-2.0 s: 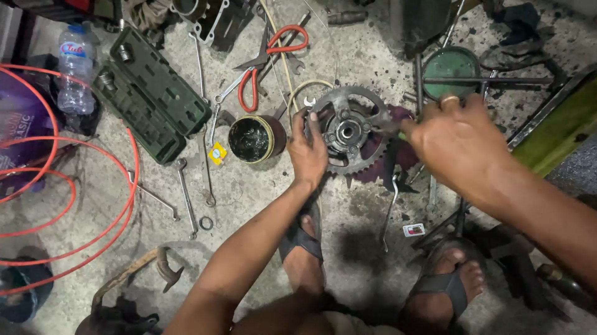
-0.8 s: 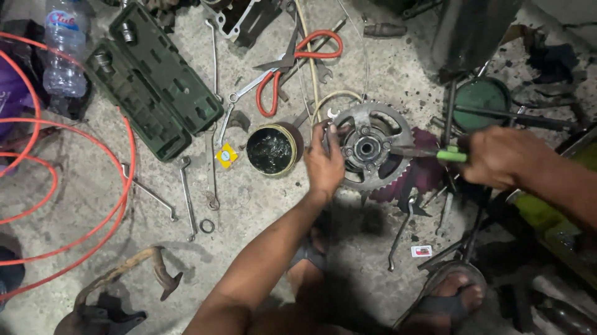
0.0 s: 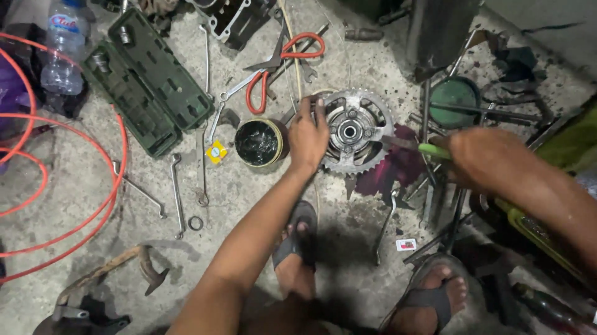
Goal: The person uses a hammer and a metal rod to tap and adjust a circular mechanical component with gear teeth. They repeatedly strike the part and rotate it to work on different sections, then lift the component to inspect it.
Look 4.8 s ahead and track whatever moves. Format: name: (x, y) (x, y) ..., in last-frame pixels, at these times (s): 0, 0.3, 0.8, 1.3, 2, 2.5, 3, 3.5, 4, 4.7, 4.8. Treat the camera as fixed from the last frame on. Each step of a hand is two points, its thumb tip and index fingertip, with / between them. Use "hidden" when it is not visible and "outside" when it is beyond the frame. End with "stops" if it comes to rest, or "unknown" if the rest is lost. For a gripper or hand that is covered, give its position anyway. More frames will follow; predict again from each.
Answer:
green-handled pliers: (422, 147) (403, 132) (381, 128) (363, 122) (357, 126) (370, 130) (402, 149) (413, 153) (401, 152) (387, 165) (393, 164)
left hand: (320, 105)/(309, 98) (317, 113)/(316, 114) (319, 109)/(316, 112) (320, 106)/(319, 111) (318, 109)/(317, 111) (321, 110)/(318, 112) (322, 111)/(319, 111) (321, 110)/(319, 114) (322, 111)/(318, 110) (320, 121)/(320, 125) (321, 121)/(321, 127)
right hand: (460, 170)/(461, 160) (437, 137)/(455, 140) (419, 146)/(431, 144) (399, 166)/(411, 148) (391, 174)/(402, 162) (397, 153)/(408, 174) (437, 177)/(452, 188) (430, 177)/(444, 171) (437, 182)/(449, 177) (415, 186)/(418, 172) (415, 195)/(426, 173)

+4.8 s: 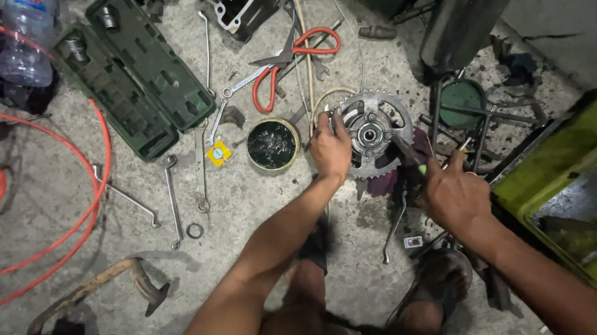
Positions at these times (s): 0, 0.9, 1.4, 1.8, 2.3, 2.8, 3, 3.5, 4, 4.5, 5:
green-handled pliers: (416, 161) (422, 163) (422, 162) (464, 189) (423, 225) stops
black T-handle socket wrench: (481, 142) (481, 142) (481, 142) (481, 142) (467, 148) (537, 144) (470, 175) (461, 171) (463, 169) (490, 167) (483, 172)
left hand: (342, 116)/(338, 121) (343, 114)/(339, 122) (340, 113)/(335, 120) (340, 106)/(329, 110) (331, 105)/(328, 113) (345, 103)/(338, 111) (346, 103)/(340, 105) (348, 112)/(348, 108) (353, 109)/(342, 101) (347, 111)/(337, 100) (343, 108)/(332, 101)
right hand: (427, 189)/(436, 168) (428, 191)/(446, 208) (424, 181)/(428, 185) (463, 214)/(467, 195) (444, 211)/(458, 198) (506, 238)/(506, 217) (501, 276)/(501, 249) (473, 256)/(475, 230) (468, 249)/(473, 224) (481, 244)/(488, 221) (469, 251)/(480, 227)

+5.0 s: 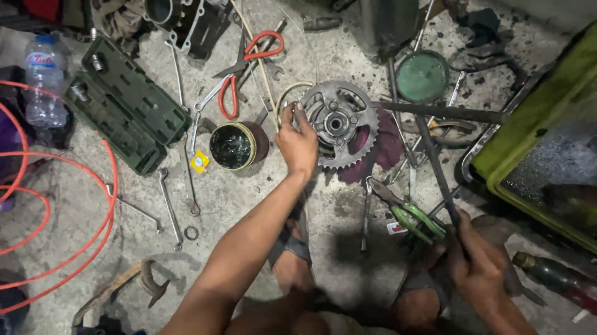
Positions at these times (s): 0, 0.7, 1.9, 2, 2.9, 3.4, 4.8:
toothed metal sprocket with hub: (336, 124) (335, 126) (333, 128) (332, 128) (331, 128) (321, 123) (322, 128)
black T-handle socket wrench: (432, 154) (404, 130) (404, 153) (411, 150) (407, 147) (454, 151) (478, 152)
left hand: (300, 111)/(295, 105) (301, 111)/(295, 103) (297, 117)/(296, 112) (296, 116)/(296, 112) (295, 118)/(296, 116) (285, 98)/(276, 95) (380, 186)/(396, 167)
right hand: (457, 241)/(461, 213) (423, 180)/(423, 165) (440, 223)/(436, 199) (445, 220)/(443, 195) (443, 216)/(439, 192) (459, 220)/(470, 193) (471, 216)/(486, 191)

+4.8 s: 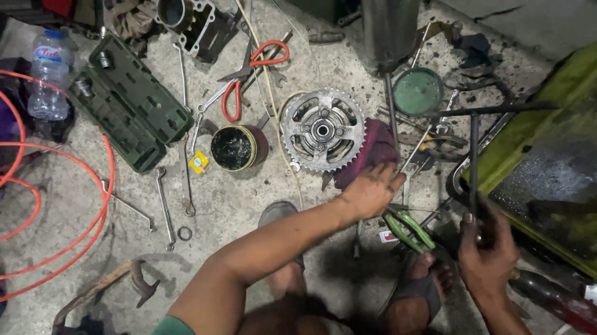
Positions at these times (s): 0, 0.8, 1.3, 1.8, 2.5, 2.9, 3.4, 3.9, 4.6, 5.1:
green-handled pliers: (401, 226) (401, 226) (401, 226) (401, 226) (412, 226) (394, 231) hidden hidden (368, 251) (368, 251)
black T-handle socket wrench: (474, 156) (464, 152) (463, 151) (452, 147) (467, 150) (451, 165) (417, 120) stops
dark metal rod chisel: (391, 108) (391, 108) (391, 108) (391, 108) (391, 108) (391, 108) (391, 108) (391, 108) (399, 114) (400, 146)
silver offset ring wrench: (357, 238) (364, 224) hidden hidden (354, 189) stops
small dark-handled screwdriver: (407, 207) (407, 207) (412, 196) (399, 190) (407, 200) (411, 206) (409, 208) (403, 217) stops
left hand: (380, 191)/(396, 173) (362, 244)/(370, 236) (389, 201)/(398, 188) (373, 208)/(390, 188) (385, 235)/(402, 222) (397, 237)/(412, 223) (387, 219)/(391, 206) (372, 225)/(377, 217) (357, 221)/(363, 203) (363, 205)/(373, 189)
right hand: (469, 222)/(483, 198) (465, 217)/(477, 196) (465, 212)/(472, 193) (456, 210)/(464, 188) (473, 215)/(479, 185) (467, 219)/(461, 179) (414, 231)/(415, 205) (425, 205)/(428, 192) (405, 163)/(406, 154) (422, 185)/(421, 164)

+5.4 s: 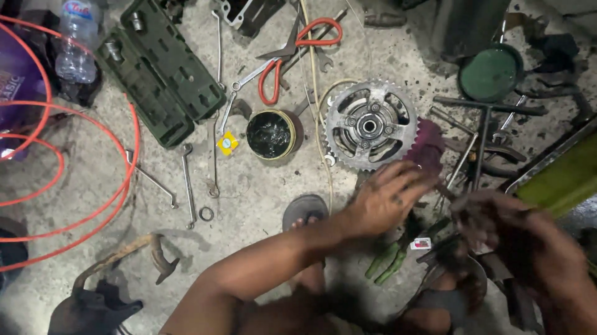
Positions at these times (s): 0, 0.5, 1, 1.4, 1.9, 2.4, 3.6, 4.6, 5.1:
black T-handle socket wrench: (481, 147) (481, 147) (481, 147) (481, 147) (481, 147) (481, 147) (475, 144) (491, 140) (446, 165)
dark metal rod chisel: (450, 195) (423, 132) (424, 132) (429, 128) (428, 121) (422, 125) (410, 109) (414, 106) (426, 110)
left hand: (422, 188)/(433, 175) (339, 114)/(349, 85) (332, 116)/(326, 89) (335, 138)/(325, 129) (340, 141)/(317, 118) (386, 138)/(378, 91) (387, 124)/(409, 105) (379, 140)/(411, 103) (400, 119)/(416, 107)
right hand: (500, 217)/(455, 203) (444, 147)/(430, 131) (439, 147)/(429, 138) (442, 141)/(433, 134) (442, 130)/(439, 120) (432, 140)/(424, 124) (471, 140)/(485, 119) (537, 256)/(545, 221) (528, 283)/(517, 232)

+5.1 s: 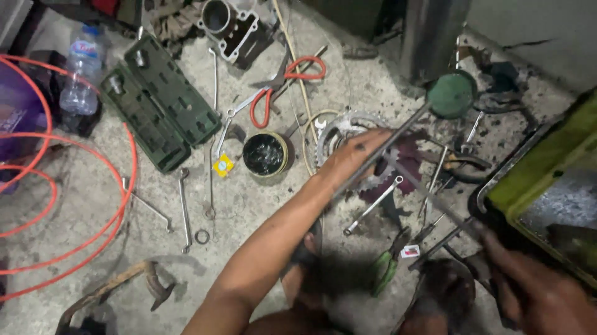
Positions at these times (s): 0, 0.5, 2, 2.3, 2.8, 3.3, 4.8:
black T-handle socket wrench: (424, 184) (451, 179) (509, 174) (462, 161) (480, 176) (488, 173) (431, 190)
dark metal rod chisel: (403, 135) (398, 135) (389, 135) (371, 109) (339, 64) (321, 94) (321, 94)
left hand: (382, 144)/(394, 134) (383, 142)/(398, 134) (370, 147)/(387, 130) (369, 152)/(382, 139) (339, 96)/(336, 77) (328, 155)/(307, 150) (325, 150)/(321, 151)
right hand: (509, 287)/(493, 239) (520, 249)/(509, 261) (540, 256)/(525, 237) (533, 295)/(527, 248) (502, 260)/(508, 238) (482, 260)/(488, 231) (459, 243)/(457, 217)

